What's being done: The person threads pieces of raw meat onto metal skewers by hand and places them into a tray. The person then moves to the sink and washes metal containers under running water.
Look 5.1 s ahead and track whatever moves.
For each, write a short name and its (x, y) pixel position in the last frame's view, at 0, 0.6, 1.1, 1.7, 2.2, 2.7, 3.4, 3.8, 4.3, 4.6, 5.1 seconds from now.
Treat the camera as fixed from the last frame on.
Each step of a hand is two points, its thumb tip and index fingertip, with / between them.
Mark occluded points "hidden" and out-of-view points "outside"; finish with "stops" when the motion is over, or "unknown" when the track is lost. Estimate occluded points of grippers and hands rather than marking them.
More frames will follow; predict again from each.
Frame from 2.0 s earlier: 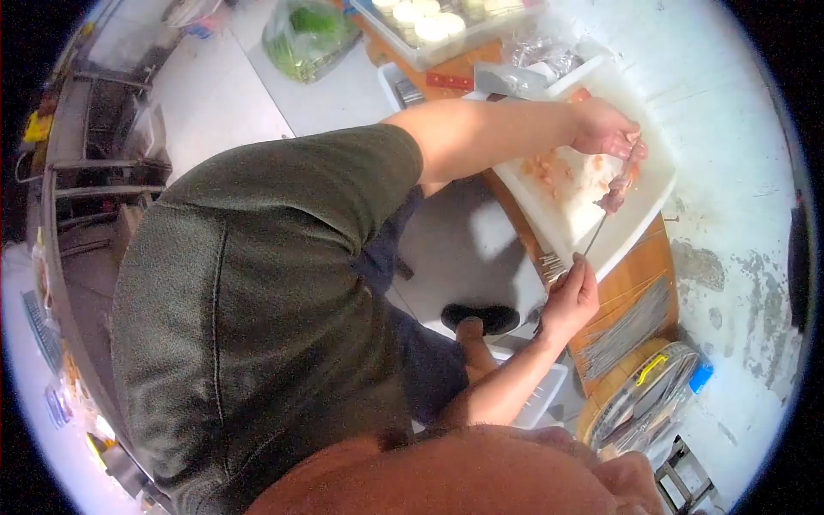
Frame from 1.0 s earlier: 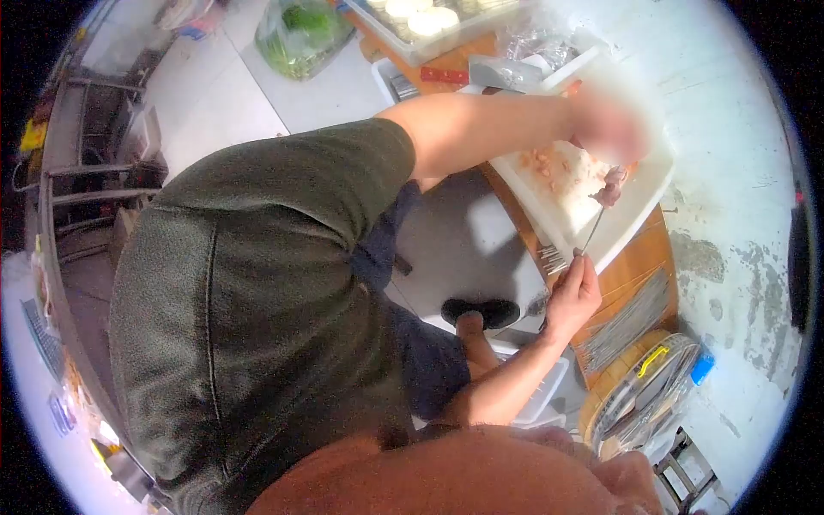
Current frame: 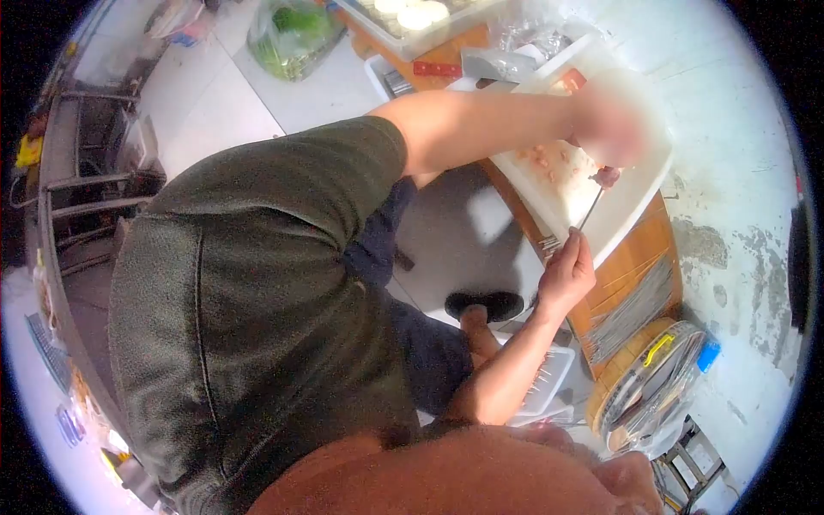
metal skewer with meat: (601, 188) (609, 178) (611, 169) (606, 163) (607, 163) (612, 161) (615, 165) (612, 166) (612, 170) (619, 175) (615, 185)
left hand: (625, 142)/(635, 154) (641, 139)/(631, 151) (636, 140)/(625, 150) (629, 119)/(629, 135) (626, 122)/(628, 135) (626, 133)/(627, 141) (616, 125)/(616, 122) (621, 153)/(609, 155) (616, 137)/(613, 142) (583, 143)/(581, 139) (579, 144)/(579, 146)
right hand: (574, 237)/(569, 229) (580, 224)/(574, 216) (585, 212)/(578, 204) (584, 201)/(577, 193) (584, 201)/(574, 195) (586, 204)/(592, 203) (589, 209)/(590, 209) (589, 211)/(596, 211) (592, 214)/(598, 213) (593, 219)/(596, 219) (594, 228)/(600, 227)

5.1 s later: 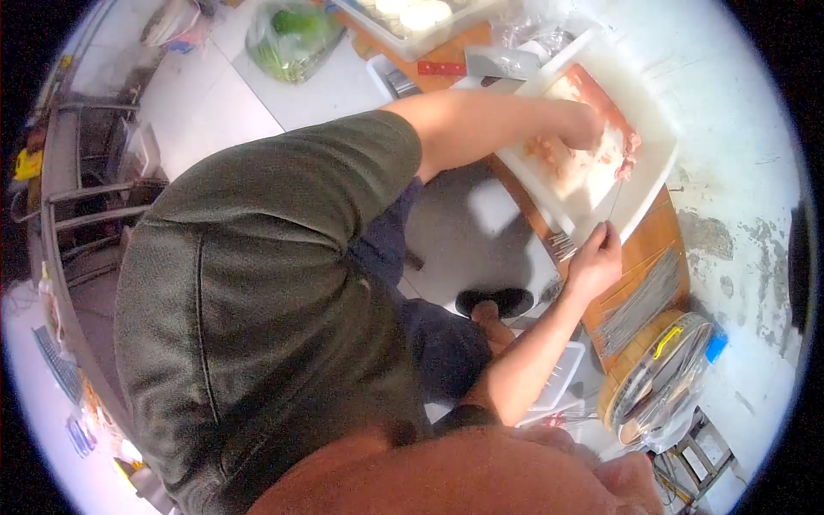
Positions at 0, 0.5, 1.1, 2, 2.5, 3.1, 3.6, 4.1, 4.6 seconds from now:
metal skewer with meat: (622, 180) (617, 177) (618, 174) (634, 191) (646, 211) (591, 415) (558, 425) stops
piece of raw meat: (631, 151) (625, 150) (626, 145) (645, 164) (658, 185) (608, 410) hidden hidden hidden
wooden folding stool with woven seat: (413, 260) (413, 260) (413, 260) (413, 260) (413, 260) (413, 260) (413, 260) (399, 259) (400, 277)
left hand: (585, 140)/(585, 142) (625, 137)/(614, 142) (624, 132)/(617, 137) (615, 131)/(612, 133) (573, 159)/(572, 156) (577, 149)/(583, 134) (593, 167)/(592, 146) (593, 171)/(593, 149) (586, 160)/(593, 139)
right hand: (604, 224)/(609, 223) (597, 223)/(603, 223) (599, 222)/(605, 220) (607, 236)/(602, 233) (618, 254)/(611, 251) (559, 424)/(553, 420) (509, 385)/(505, 383) (470, 370)/(467, 370) (487, 425)/(489, 428)

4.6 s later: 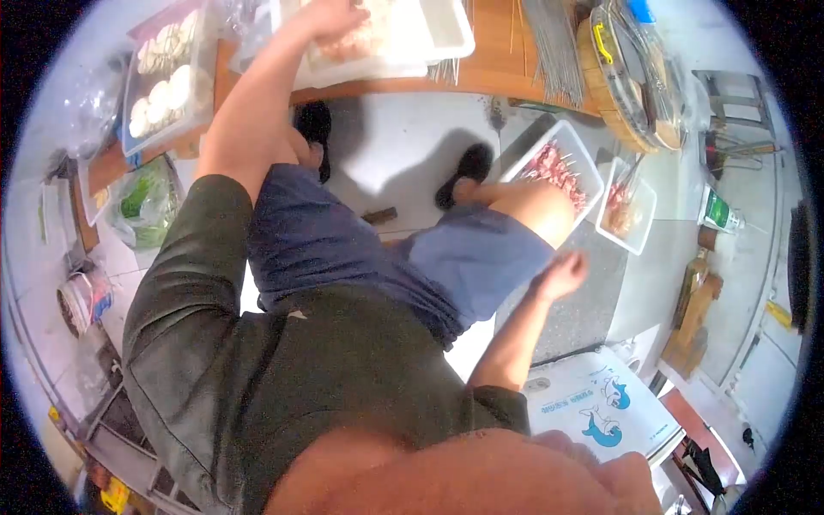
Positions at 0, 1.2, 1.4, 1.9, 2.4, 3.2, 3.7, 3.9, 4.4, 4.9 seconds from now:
left hand: (362, 12)/outside outside unknown
right hand: (566, 250)/(572, 251) outside unknown

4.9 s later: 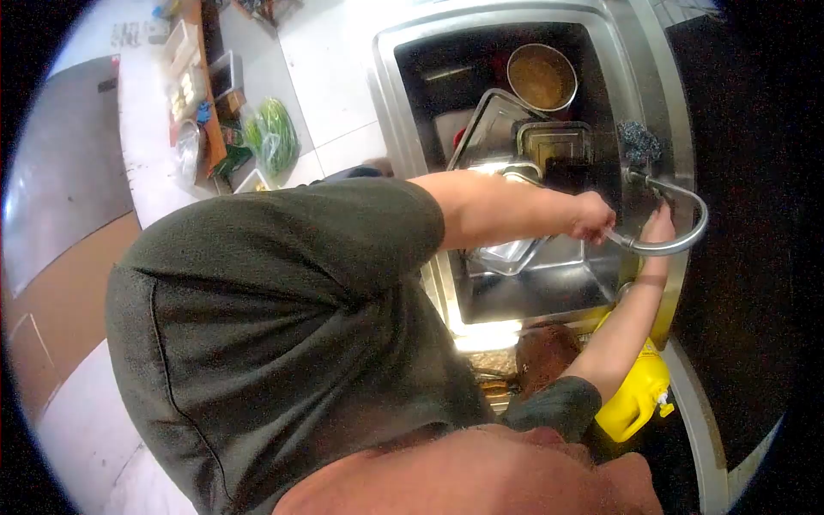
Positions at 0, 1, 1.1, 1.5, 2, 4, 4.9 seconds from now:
left hand: (612, 222)/(609, 230) (599, 244)/(593, 243) (606, 238)/(600, 239) (620, 234)/(613, 245) (593, 268)/(589, 259) (532, 147)/(516, 143) (247, 13)/(257, 19)
right hand: (656, 209)/(661, 199) (663, 207)/(666, 200) (662, 205)/(665, 200) (665, 209)/(671, 196) (675, 196)/(683, 189) (587, 170)/(587, 162) (239, 5)/(253, 4)

